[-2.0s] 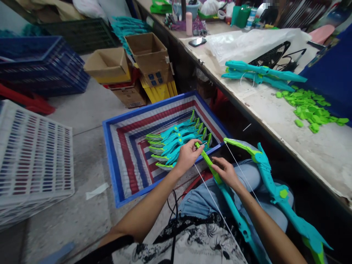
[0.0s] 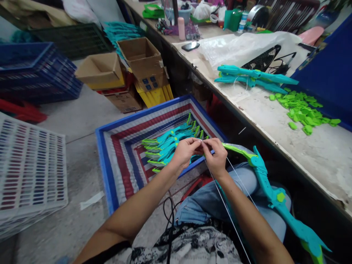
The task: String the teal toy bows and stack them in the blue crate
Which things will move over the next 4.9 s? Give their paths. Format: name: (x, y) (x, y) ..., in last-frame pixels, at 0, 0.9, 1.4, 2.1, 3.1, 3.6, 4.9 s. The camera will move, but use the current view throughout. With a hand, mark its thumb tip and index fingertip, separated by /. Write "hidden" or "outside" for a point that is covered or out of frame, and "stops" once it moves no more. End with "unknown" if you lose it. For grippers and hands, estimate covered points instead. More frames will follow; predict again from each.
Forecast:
teal and green toy bow: (234, 216) (240, 224) (238, 227) (242, 227) (254, 194) (162, 147) (167, 132)
teal and green toy bow: (278, 198) (278, 198) (278, 198) (285, 210) (268, 194) (166, 141) (168, 128)
white bowstring: (227, 209) (227, 209) (215, 208) (217, 216) (277, 179) (151, 136) (161, 124)
left hand: (206, 140)/(202, 143) (209, 146)/(207, 145) (204, 151)/(205, 153) (188, 177)/(189, 175) (251, 177)/(253, 175) (156, 149)/(157, 142) (163, 134)/(162, 131)
right hand: (203, 143)/(199, 141) (208, 143)/(205, 145) (206, 150)/(203, 152) (256, 179)/(263, 173) (273, 177)/(268, 180) (224, 134)/(222, 133) (207, 123)/(207, 114)

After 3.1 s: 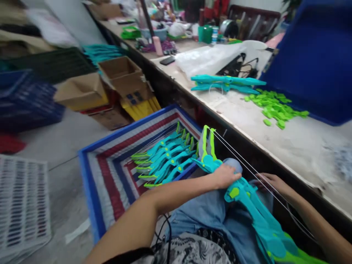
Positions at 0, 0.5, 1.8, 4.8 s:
teal and green toy bow: (237, 194) (146, 161) (155, 143) hidden
teal and green toy bow: (247, 192) (150, 154) (156, 140) hidden
white bowstring: (256, 176) (134, 151) (149, 137) hidden
left hand: (234, 177)/(237, 175) (141, 164)/(142, 156) (151, 146)/(151, 144) unknown
right hand: (255, 174)/(252, 177) (204, 139)/(203, 138) (193, 129)/(192, 121) unknown

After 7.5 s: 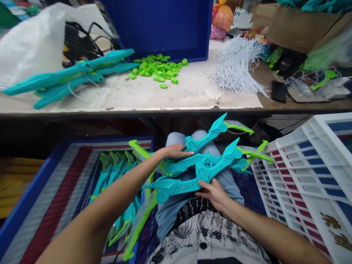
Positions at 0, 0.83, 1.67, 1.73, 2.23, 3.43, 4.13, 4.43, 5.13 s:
teal and green toy bow: (190, 144) (184, 139) (190, 143) (190, 143) (190, 143) (193, 139) (195, 137) (194, 132) (194, 134)
teal and green toy bow: (195, 161) (200, 162) (204, 161) (203, 160) (193, 159) (203, 164) stops
teal and green toy bow: (203, 175) (200, 179) (202, 183) (201, 184) (203, 182) hidden (204, 180) stops
small green plastic cap: hidden hidden hidden hidden hidden (171, 80) (194, 99) (195, 104) (193, 136)
left hand: (194, 155)/(184, 156) (189, 152)/(178, 151) (190, 165)/(195, 153) (189, 165)/(194, 155) (183, 167)/(183, 166) (191, 137)/(187, 132) (186, 146)/(192, 134) (190, 132)/(189, 132) (193, 136)/(190, 136)
right hand: (198, 181)/(201, 177) (199, 185)/(199, 178) (200, 191)/(201, 185) (200, 193)/(201, 186) (210, 189)/(208, 191) (168, 79)/(173, 81) (194, 101)/(190, 100) (195, 108)/(193, 104) (194, 141)/(190, 138)

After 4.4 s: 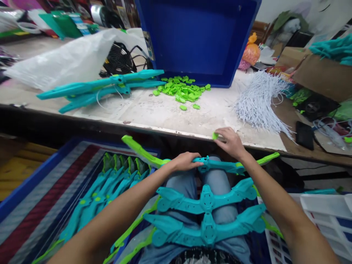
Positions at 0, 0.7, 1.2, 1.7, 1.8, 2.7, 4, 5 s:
teal and green toy bow: (206, 163) (206, 166) (206, 166) (203, 166) (203, 166) (205, 165) (203, 168) (191, 172)
small green plastic cap: (215, 136) (205, 169) hidden hidden hidden hidden hidden hidden
small green plastic cap: (196, 106) (196, 106) (196, 106) (196, 106) (196, 106) (212, 126) (203, 168) (198, 168)
left hand: (202, 164)/(201, 161) (205, 170)/(201, 165) (209, 171)/(199, 167) (202, 177)/(209, 165) (204, 180)/(209, 165) (205, 169)/(203, 161) (207, 163)/(203, 164) (211, 168)/(210, 162)
right hand: (214, 140)/(212, 135) (205, 176)/(202, 170) (203, 174)/(206, 157) (210, 141)/(204, 138) (205, 123)/(201, 121) (211, 124)/(209, 123) (200, 173)/(201, 157) (280, 135)/(279, 133)

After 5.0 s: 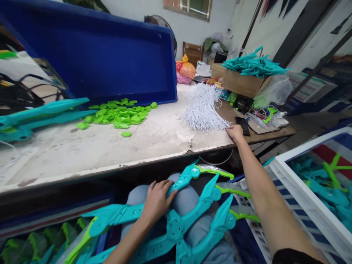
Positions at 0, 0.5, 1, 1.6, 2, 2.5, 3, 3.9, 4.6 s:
teal and green toy bow: (151, 205) (154, 201) (154, 201) (158, 193) (140, 213) (154, 201) (161, 190) (172, 185) (169, 192)
white bowstring: (224, 128) (240, 159) (232, 162) (224, 162) (212, 180) (163, 221) outside (137, 216) (135, 226)
left hand: (175, 189)/(174, 182) (211, 202)/(210, 194) (222, 183)/(223, 185) (234, 186)/(229, 186) (194, 181)/(189, 183) (66, 245)/(70, 233) (82, 257)/(103, 242) outside/(11, 224) (15, 238)/(14, 232)
right hand: (225, 132)/(225, 130) (239, 179)/(239, 179) (235, 179)/(233, 181) (231, 184)/(230, 182) (233, 182)/(234, 167) (223, 167)/(223, 159) (155, 199)/(136, 203) (156, 193)/(141, 193) (150, 201)/(138, 197)

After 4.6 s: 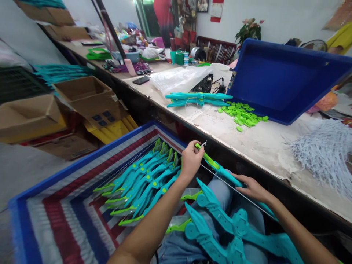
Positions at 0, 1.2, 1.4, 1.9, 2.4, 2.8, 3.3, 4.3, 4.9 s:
teal and green toy bow: (253, 194) (243, 191) (260, 206) (248, 196) (246, 196) (254, 205) (260, 212) (244, 193) (247, 194)
white bowstring: (242, 194) (234, 206) (239, 211) (208, 174) (209, 173) (211, 179) (215, 185) (247, 240) (244, 254)
left hand: (204, 147)/(202, 145) (213, 176)/(218, 176) (214, 167)/(219, 172) (209, 173)/(208, 174) (214, 174)/(210, 175) (215, 181)/(213, 180) (219, 186)/(215, 188) (221, 196)/(216, 197) (201, 192)/(192, 205)
right hand: (237, 185)/(228, 174) (227, 143)/(228, 146) (221, 155)/(219, 159) (210, 174)/(208, 176) (213, 175)/(206, 168) (213, 177)/(210, 181) (216, 182)/(215, 186) (226, 163)/(225, 162) (224, 160)/(218, 159)

